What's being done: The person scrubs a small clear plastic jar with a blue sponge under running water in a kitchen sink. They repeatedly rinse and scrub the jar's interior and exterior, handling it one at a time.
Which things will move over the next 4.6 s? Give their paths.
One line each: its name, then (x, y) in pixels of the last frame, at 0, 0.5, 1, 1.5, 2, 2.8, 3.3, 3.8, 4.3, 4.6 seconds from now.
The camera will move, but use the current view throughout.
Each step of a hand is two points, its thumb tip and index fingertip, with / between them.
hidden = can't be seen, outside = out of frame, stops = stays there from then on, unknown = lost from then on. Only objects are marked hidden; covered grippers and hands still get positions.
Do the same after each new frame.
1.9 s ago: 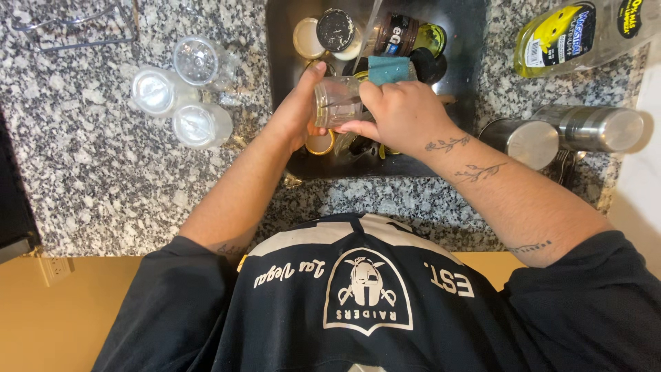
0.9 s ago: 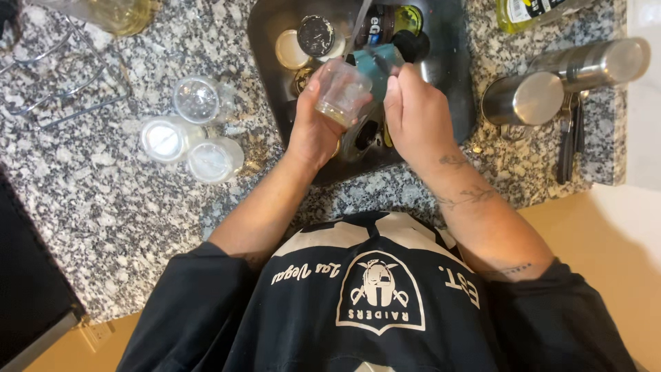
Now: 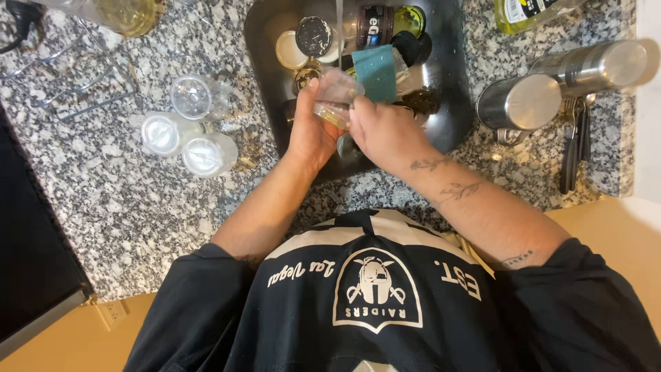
small clear jar: (337, 99) (342, 102) (337, 106) (335, 105) (334, 106) (333, 97) (343, 83) (337, 90) (330, 90) (323, 90)
metal table knife: (349, 105) (371, 92) (357, 107) (355, 98) (351, 98) (350, 94) (361, 89) (359, 89) (354, 85) (351, 78)
left hand: (314, 80)/(338, 81) (324, 80)/(343, 77) (317, 89)/(332, 78) (314, 90)/(322, 78) (315, 95)/(321, 81) (308, 79)/(333, 75) (320, 69)/(328, 70) (314, 74)/(323, 73) (307, 72)/(315, 73) (301, 69)/(314, 71)
right hand: (352, 113)/(361, 118) (376, 99)/(384, 99) (359, 115)/(369, 112) (355, 103)/(364, 104) (352, 105)/(362, 102) (368, 108)/(366, 106) (363, 103)/(377, 110) (363, 105)/(369, 111) (357, 108)/(360, 112) (358, 102)/(364, 102)

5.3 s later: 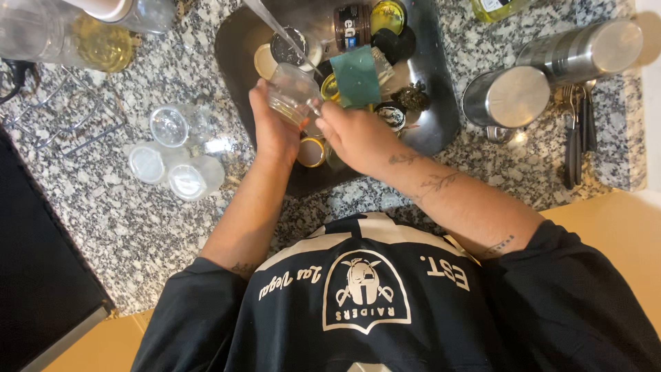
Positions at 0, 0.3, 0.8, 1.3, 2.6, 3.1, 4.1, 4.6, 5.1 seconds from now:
small clear jar: (292, 93) (289, 92) (296, 93) (304, 77) (320, 96) (319, 102) (306, 94) stops
metal table knife: (314, 107) (318, 94) (316, 85) (324, 78) (330, 79) (326, 86) (320, 87) (315, 73) (309, 87)
left hand: (261, 80)/(287, 79) (259, 77)/(289, 77) (266, 76)/(296, 78) (274, 60)/(302, 63) (287, 54)/(324, 72) (292, 58)/(327, 84) (286, 81)/(296, 62) (284, 78)/(294, 58) (284, 74)/(297, 60)
right hand: (322, 121)/(327, 119) (324, 116)/(324, 116) (323, 116)/(327, 120) (332, 97)/(343, 109) (317, 127)/(357, 96) (317, 130)/(351, 96) (323, 95)/(332, 101) (318, 90)/(325, 98) (315, 88)/(324, 98)

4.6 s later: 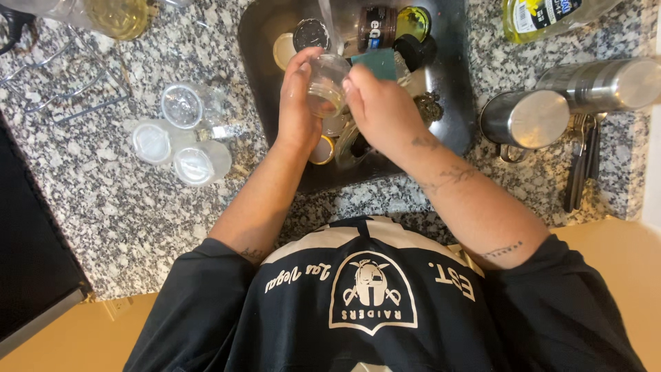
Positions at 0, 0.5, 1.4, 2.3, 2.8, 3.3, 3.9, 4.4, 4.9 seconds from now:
small clear jar: (327, 85) (328, 87) (322, 77) (325, 73) (327, 45) (332, 76) (326, 66) stops
metal table knife: (344, 72) (335, 85) (336, 71) (343, 58) (390, 70) (369, 69) (362, 49) (350, 57) (351, 62)
left hand: (309, 72)/(322, 54) (311, 69)/(324, 56) (302, 58)/(315, 49) (302, 50)/(317, 45) (323, 39)/(318, 7) (310, 47)/(329, 37) (309, 41)/(324, 24) (307, 32)/(328, 20) (293, 37)/(319, 29)
right hand: (344, 90)/(350, 99) (341, 87)/(348, 98) (341, 84)/(347, 93) (325, 104)/(356, 79) (380, 85)/(398, 97) (378, 73)/(379, 82) (366, 65)/(368, 77) (355, 72)/(358, 86) (353, 77)/(359, 89)

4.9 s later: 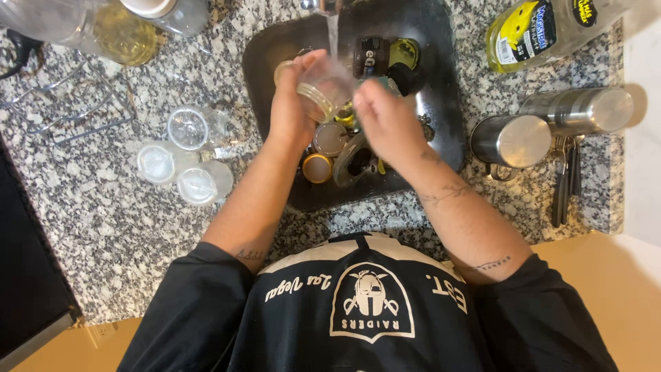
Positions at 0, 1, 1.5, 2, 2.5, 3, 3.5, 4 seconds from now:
small clear jar: (325, 89) (343, 141) (329, 147) (333, 159) (332, 149) (329, 145) stops
metal table knife: (351, 87) (358, 130) (373, 135) (360, 147) (353, 134) (346, 142) (346, 135) (345, 129)
left hand: (296, 63)/(321, 56) (335, 101)/(361, 123) (309, 132)/(319, 110) (331, 176)/(312, 128) (338, 170)/(309, 123) (335, 163)/(309, 122) (332, 159)/(306, 121) (327, 160)/(309, 123)
right hand: (353, 101)/(359, 111) (341, 173)/(373, 138) (366, 159)/(380, 152) (358, 166)/(379, 162) (343, 170)/(370, 147) (343, 166)/(363, 146) (339, 166)/(362, 146) (333, 168)/(358, 144)

